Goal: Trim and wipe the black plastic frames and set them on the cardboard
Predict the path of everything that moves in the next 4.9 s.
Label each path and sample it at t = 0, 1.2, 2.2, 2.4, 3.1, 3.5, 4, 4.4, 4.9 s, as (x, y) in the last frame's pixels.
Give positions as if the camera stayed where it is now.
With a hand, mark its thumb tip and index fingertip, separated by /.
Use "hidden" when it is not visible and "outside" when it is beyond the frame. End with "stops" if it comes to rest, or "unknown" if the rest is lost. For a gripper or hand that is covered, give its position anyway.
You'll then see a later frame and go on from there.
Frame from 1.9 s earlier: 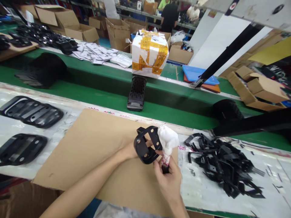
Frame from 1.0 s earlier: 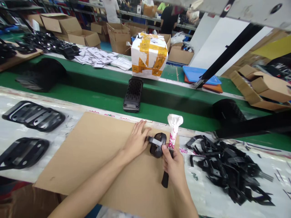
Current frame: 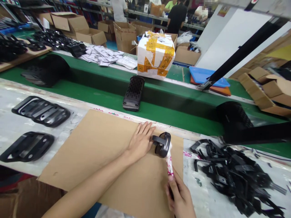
black plastic frame with handle: (162, 144) (162, 144) (151, 154) (148, 157) (154, 149) (157, 153) (158, 151) (162, 152) (166, 148)
hammer with white wrapped head: (170, 170) (168, 173) (177, 169) (174, 139) stops
right hand: (171, 174)/(166, 168) (163, 173)/(163, 166) (178, 163)/(174, 153) (159, 159)/(159, 141) (157, 139)/(155, 133) (159, 139)/(156, 136) (161, 139)/(158, 133) (162, 138)/(159, 135) (164, 134)/(162, 137)

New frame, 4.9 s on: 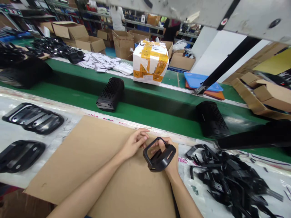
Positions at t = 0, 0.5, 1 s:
black plastic frame with handle: (160, 155) (158, 138) (162, 142)
left hand: (148, 137)/(150, 133) (149, 144)/(147, 142) (148, 151)/(149, 146)
right hand: (158, 140)/(157, 143) (154, 143)/(148, 145) (154, 144)/(149, 145)

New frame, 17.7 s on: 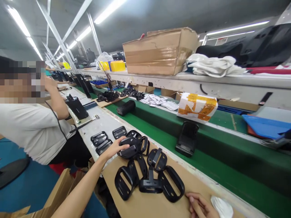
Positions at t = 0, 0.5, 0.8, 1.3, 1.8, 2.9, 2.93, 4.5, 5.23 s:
black plastic frame with handle: (134, 135) (134, 135) (134, 136) (133, 130) (147, 147) outside outside outside (229, 216)
left hand: (130, 144)/(130, 141) (124, 146)/(126, 137) (127, 139)/(128, 136) (126, 134)/(124, 131) (126, 146)/(120, 148) outside outside (219, 206)/(217, 204) (218, 189)/(217, 205)

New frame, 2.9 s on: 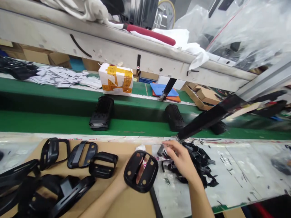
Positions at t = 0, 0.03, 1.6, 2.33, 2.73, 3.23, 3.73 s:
black plastic frame with handle: (141, 171) (141, 170) (139, 162) (137, 162) (136, 163) (138, 162) (139, 164)
left hand: (144, 158)/(148, 164) (143, 156)/(148, 162) (137, 155)/(136, 154) (134, 147)/(136, 155) (133, 148)/(136, 154) (136, 148)/(136, 155) (134, 146)/(134, 157)
right hand: (165, 147)/(160, 145) (165, 144)/(163, 144) (138, 150)/(139, 147) unknown

